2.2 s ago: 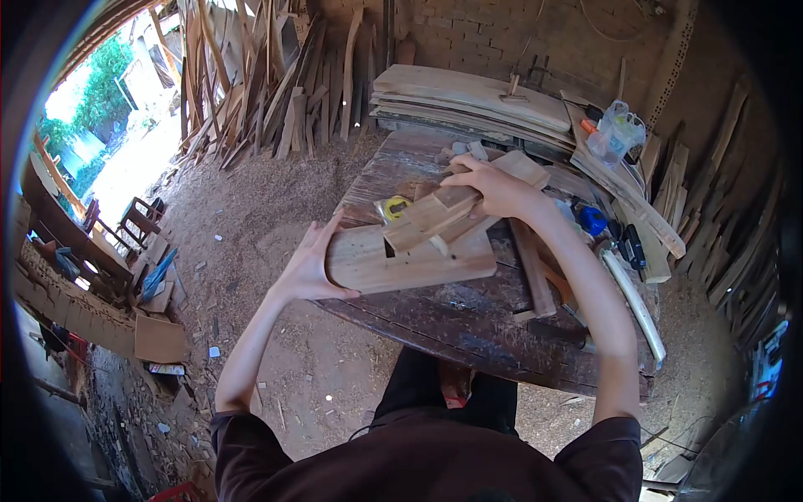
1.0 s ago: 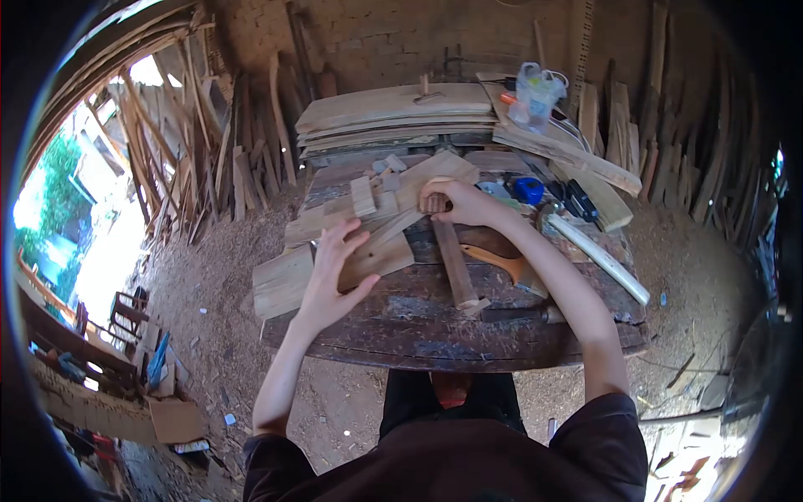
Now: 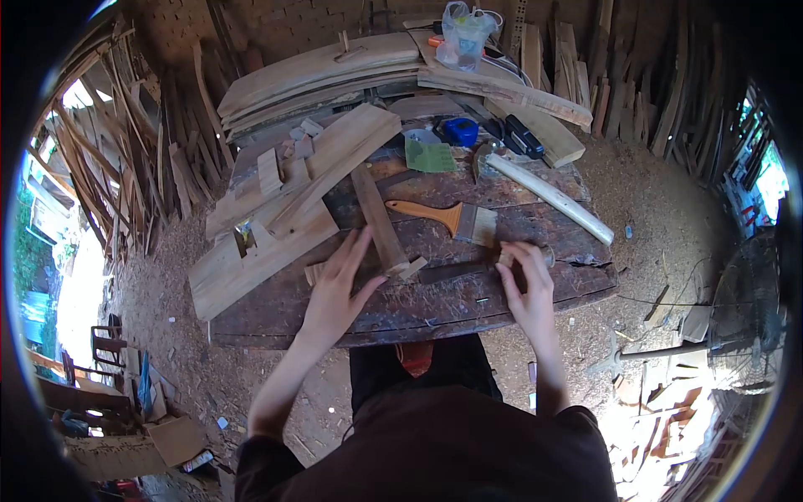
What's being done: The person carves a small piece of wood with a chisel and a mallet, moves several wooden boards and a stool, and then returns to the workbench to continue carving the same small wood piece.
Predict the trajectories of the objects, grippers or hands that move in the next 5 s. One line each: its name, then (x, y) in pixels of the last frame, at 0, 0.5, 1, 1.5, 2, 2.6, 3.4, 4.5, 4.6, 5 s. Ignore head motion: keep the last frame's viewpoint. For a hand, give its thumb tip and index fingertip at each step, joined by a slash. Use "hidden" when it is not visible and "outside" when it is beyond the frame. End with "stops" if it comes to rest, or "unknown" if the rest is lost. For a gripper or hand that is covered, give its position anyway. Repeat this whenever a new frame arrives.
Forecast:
tiny wood piece: (506, 257) (509, 262) (409, 288) (404, 291) (406, 294) (407, 294) (410, 293) (409, 298) stops
small thin wood strip: (413, 267) (378, 254) (348, 241) stops
dark wooden mallet bar: (378, 217) (409, 195) stops
wooden-handled chisel: (487, 265) (487, 265) (487, 265) (487, 265) (490, 269) (496, 286) (474, 294) (479, 298) (475, 294) (462, 282)
left hand: (368, 270)/(354, 226) (420, 244)/(417, 204) (346, 271)/(355, 250) (401, 302)/(403, 286) (411, 309)/(408, 293) (404, 310)/(408, 298) (410, 312)/(409, 299) (415, 310)/(402, 292) stops
right hand: (501, 270)/(505, 249) (506, 271)/(510, 252) (414, 302)/(412, 274) (454, 287)/(455, 253) (521, 296)/(521, 263) (464, 273)/(482, 285) (436, 281)/(454, 296) (422, 279)/(442, 299) (417, 279)/(437, 298) (405, 265)/(426, 287)

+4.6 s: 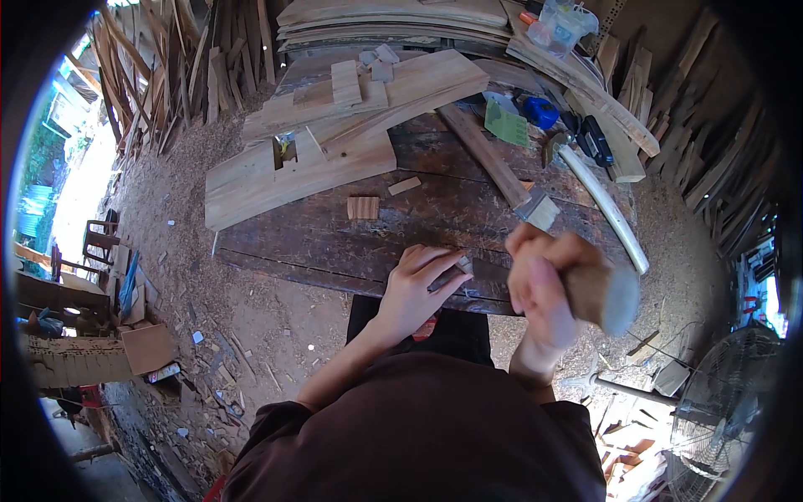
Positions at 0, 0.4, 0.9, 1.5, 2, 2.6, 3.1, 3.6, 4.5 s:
wooden-handled chisel: (565, 286) (550, 268) (550, 256) (548, 265) (554, 267) (572, 283) (530, 254) (542, 273) (546, 262)
left hand: (464, 278)/(458, 256) (462, 277)/(458, 255) (462, 278)/(459, 256) (458, 282)/(464, 270) (463, 285)/(467, 274) (466, 282)/(471, 272) (461, 281)/(464, 272) stops
right hand: (534, 255)/(543, 281) (515, 234)/(530, 265) (511, 227)/(530, 257) (498, 243)/(520, 266) (518, 256)/(540, 280) (522, 253)/(544, 278) (487, 233)/(503, 251) (507, 251)/(520, 271) (531, 234)/(534, 256)

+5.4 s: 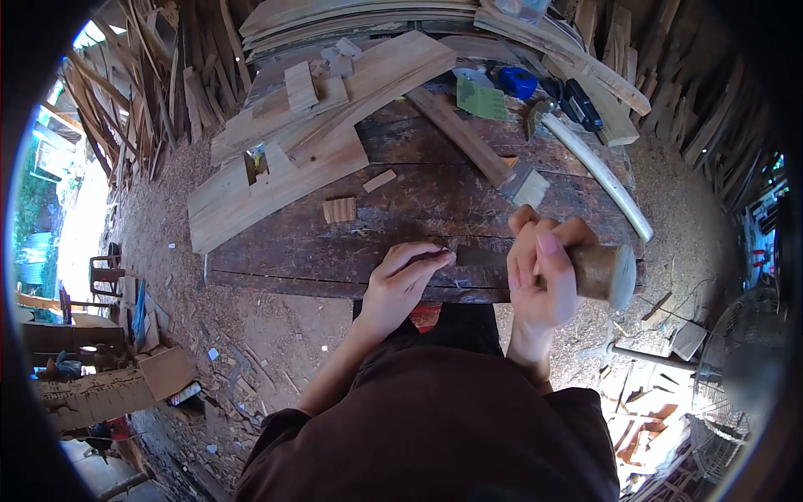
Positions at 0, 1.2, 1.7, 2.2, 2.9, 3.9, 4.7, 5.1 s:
wooden-handled chisel: (555, 266) (544, 260) (530, 255) (549, 281) (553, 267) (564, 286) (554, 269) (565, 296)
right hand: (547, 237)/(549, 258) (519, 228)/(529, 255) (481, 236)/(496, 248) (526, 249)/(537, 274) (523, 240)/(537, 264) (539, 246)/(541, 272) (513, 233)/(521, 249) (552, 263)/(561, 289)

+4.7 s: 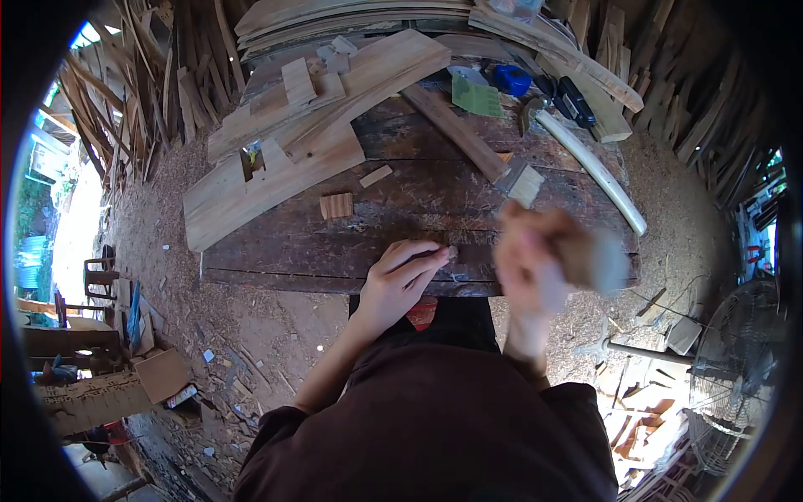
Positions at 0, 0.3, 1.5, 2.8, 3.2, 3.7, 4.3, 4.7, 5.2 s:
tiny wood piece: (450, 252) (448, 253) (450, 253) (417, 241) (436, 258) (448, 256) stops
wooden-handled chisel: (552, 257) (564, 282) (555, 254) (574, 296) (551, 288) (548, 286) (558, 272) (545, 271) (557, 279)
left hand: (442, 267)/(446, 255) (443, 267)/(444, 256) (445, 267)/(442, 259) (422, 253)/(426, 229) (441, 268)/(438, 246) (448, 269)/(449, 254) (449, 271)/(455, 262) stops
right hand: (511, 222)/(519, 238) (551, 249)/(560, 276) (541, 220)/(546, 246) (554, 278)/(563, 294) (513, 278)/(528, 289) (500, 278)/(514, 289) (525, 244)/(538, 268) (522, 243)/(527, 261) (516, 247)/(528, 265)

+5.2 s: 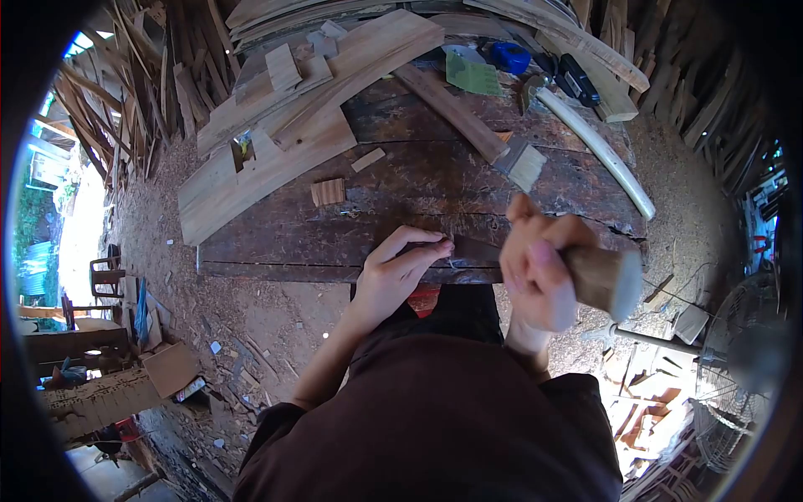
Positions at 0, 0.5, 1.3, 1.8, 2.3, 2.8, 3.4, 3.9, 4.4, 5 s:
wooden-handled chisel: (558, 267) (541, 253) (536, 249) (560, 271) (552, 256) (563, 259) (559, 241) (558, 239) (567, 245) (543, 225)
right hand: (512, 232)/(526, 251) (506, 222)/(518, 242) (521, 220)/(520, 243) (547, 234)/(545, 256) (549, 222)/(545, 248) (565, 230)/(567, 250) (549, 210)/(549, 237) (555, 212)/(557, 239) (554, 212)/(554, 244) (531, 192)/(543, 216)

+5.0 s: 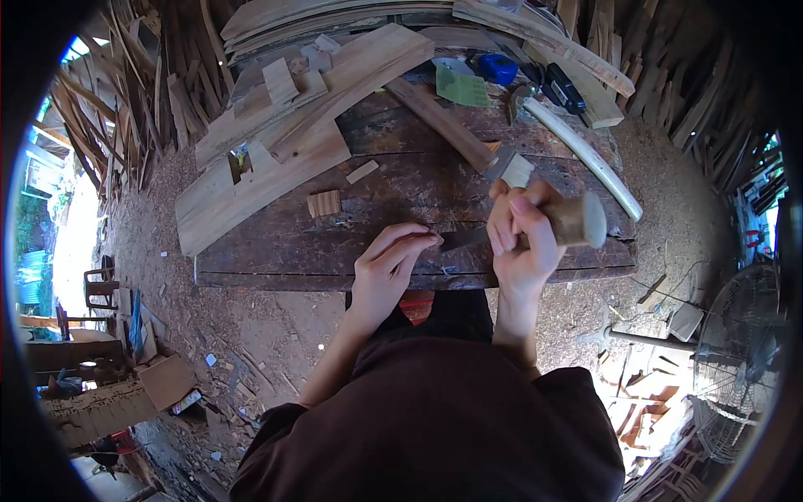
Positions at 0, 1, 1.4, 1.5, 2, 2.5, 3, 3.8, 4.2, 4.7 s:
wooden-handled chisel: (529, 228) (539, 262) (536, 243) (550, 259) (540, 242) (542, 227) (533, 220) (521, 234) (523, 224) (531, 218)
right hand: (518, 198)/(529, 220) (527, 230)/(529, 253) (515, 213)/(526, 236) (520, 220)/(526, 239) (518, 210)/(523, 233) (532, 199)/(535, 226) (508, 188)/(515, 218) (478, 196)/(490, 219) (502, 192)/(508, 219) (511, 183)/(519, 208)

